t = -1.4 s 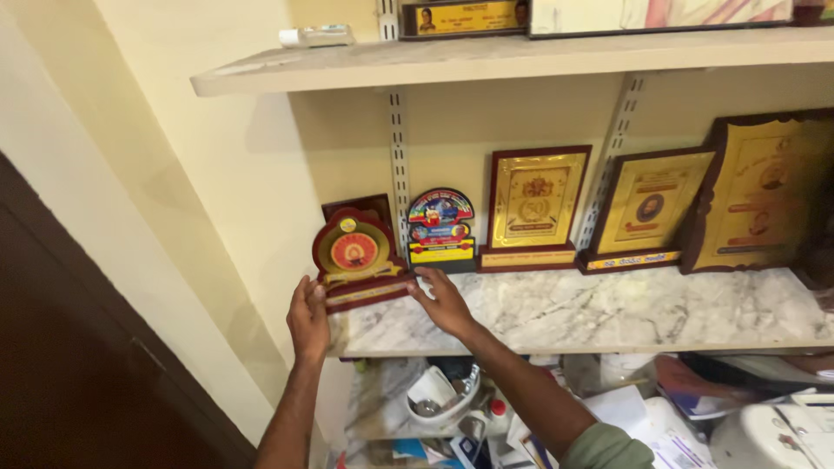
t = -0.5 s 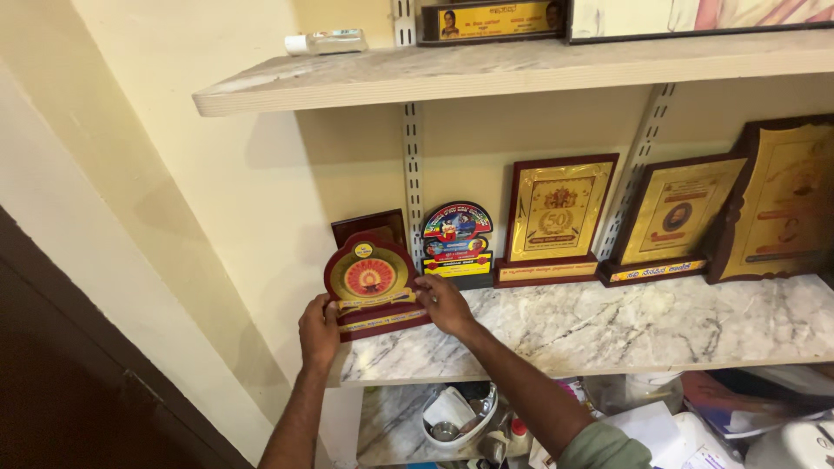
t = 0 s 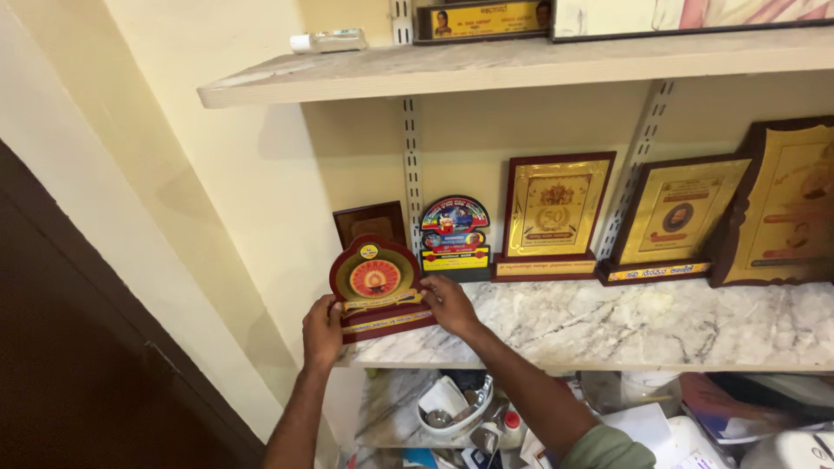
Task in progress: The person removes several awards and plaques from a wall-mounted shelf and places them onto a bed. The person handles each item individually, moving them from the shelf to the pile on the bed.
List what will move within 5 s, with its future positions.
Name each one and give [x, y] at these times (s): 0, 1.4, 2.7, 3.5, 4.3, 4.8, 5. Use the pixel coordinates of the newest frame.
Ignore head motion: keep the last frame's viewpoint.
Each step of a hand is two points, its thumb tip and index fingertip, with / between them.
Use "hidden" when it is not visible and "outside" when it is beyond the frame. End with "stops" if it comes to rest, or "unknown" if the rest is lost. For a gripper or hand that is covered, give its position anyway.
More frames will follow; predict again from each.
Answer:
rounded maroon trophy with red and gold disc: [377, 288] [432, 354] [407, 364] [357, 429] outside outside outside
left hand: [336, 302]/[335, 297] [393, 382]/[412, 372] [400, 376]/[352, 353] [321, 454]/[301, 452] outside outside outside
right hand: [423, 293]/[423, 282] [473, 333]/[466, 336] [449, 387]/[441, 367] [408, 431]/[410, 404] outside outside outside

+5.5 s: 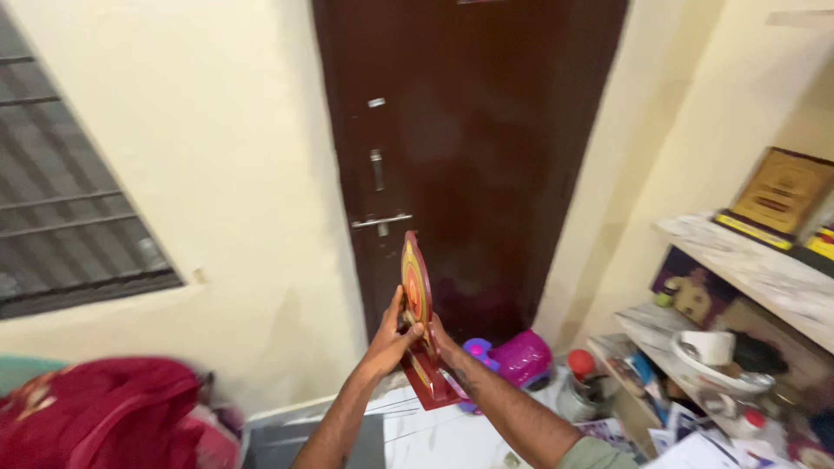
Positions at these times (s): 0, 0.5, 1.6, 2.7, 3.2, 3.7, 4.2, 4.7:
rounded maroon trophy with red and gold disc: [418, 313] [239, 385] outside outside outside outside outside outside
left hand: [425, 325]/[398, 286] [220, 388]/[257, 378] outside outside outside outside outside outside
right hand: [415, 303]/[403, 307] [270, 340]/[278, 360] outside outside outside outside outside outside

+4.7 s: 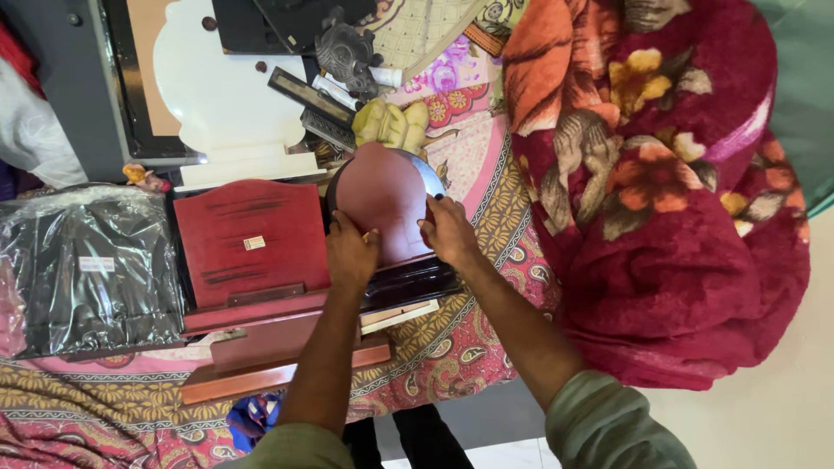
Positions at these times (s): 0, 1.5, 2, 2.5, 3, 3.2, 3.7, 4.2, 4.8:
rounded maroon trophy with red and gold disc: [384, 206] [352, 346] hidden hidden hidden hidden hidden hidden hidden
left hand: [376, 232]/[332, 211] [533, 358]/[553, 332] outside outside outside outside outside outside outside
right hand: [419, 223]/[427, 199] outside outside outside outside outside outside outside outside

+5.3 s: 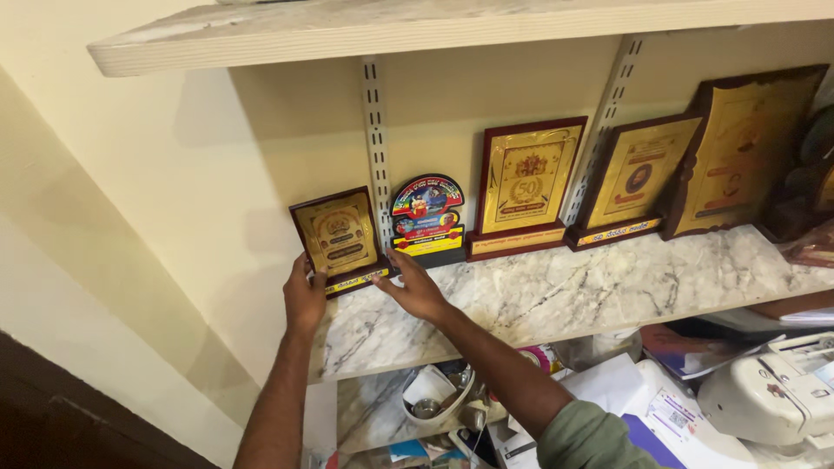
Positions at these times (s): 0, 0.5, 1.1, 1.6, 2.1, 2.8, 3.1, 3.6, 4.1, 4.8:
small rectangular dark wood plaque with gold plate: [340, 240] [333, 249] [376, 276] [450, 342] outside outside outside outside outside outside
left hand: [322, 269]/[307, 251] [309, 273]/[303, 267] [323, 291]/[316, 285] [353, 315]/[343, 307] [385, 346]/[378, 331] [464, 399]/[466, 352] [453, 393]/[434, 343] [394, 398]/[368, 378] [319, 464]/[318, 455] outside
right hand: [374, 279]/[390, 247] [362, 288]/[376, 248] [382, 308]/[390, 260] [429, 327]/[431, 280] [452, 343]/[457, 298] [453, 371]/[442, 341] [466, 366]/[451, 337] [451, 391]/[442, 357] [410, 426]/[395, 385] outside

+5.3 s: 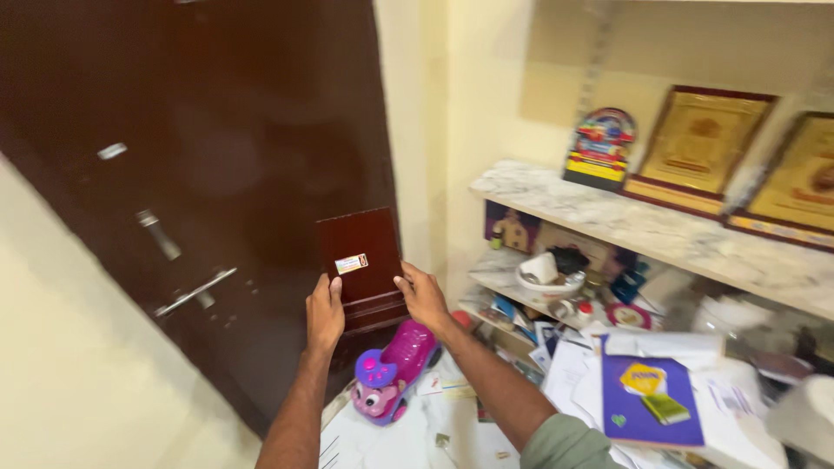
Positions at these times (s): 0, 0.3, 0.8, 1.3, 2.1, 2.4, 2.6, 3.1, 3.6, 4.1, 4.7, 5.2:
small rectangular dark wood plaque with gold plate: [364, 270] [271, 320] [126, 453] outside hidden hidden hidden hidden hidden outside outside outside
left hand: [336, 276]/[333, 278] [238, 337]/[242, 337] outside outside unknown
right hand: [397, 278]/[394, 261] [312, 323]/[307, 308] [179, 433]/[165, 415] outside unknown

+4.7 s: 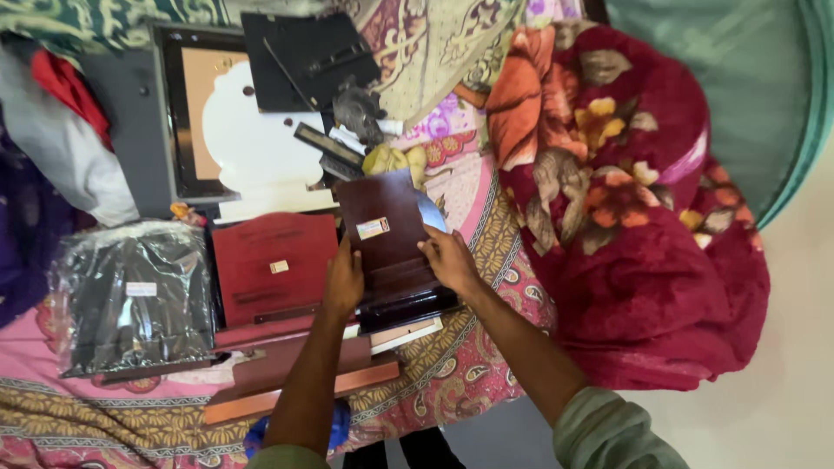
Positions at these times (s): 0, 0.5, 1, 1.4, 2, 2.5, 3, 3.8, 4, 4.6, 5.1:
small rectangular dark wood plaque with gold plate: [387, 234] [385, 228] [384, 228] [384, 226] [385, 273] [385, 273] [385, 273] hidden hidden hidden hidden
left hand: [357, 250]/[351, 223] [363, 251]/[344, 225] [364, 258]/[351, 229] [362, 255]/[352, 238] [352, 268]/[353, 255] [442, 304]/[442, 267] outside outside outside outside unknown
right hand: [420, 243]/[423, 223] [414, 237]/[418, 220] [415, 242]/[419, 221] [415, 243]/[418, 222] [432, 276]/[440, 252] [595, 402]/[595, 357] outside outside outside unknown

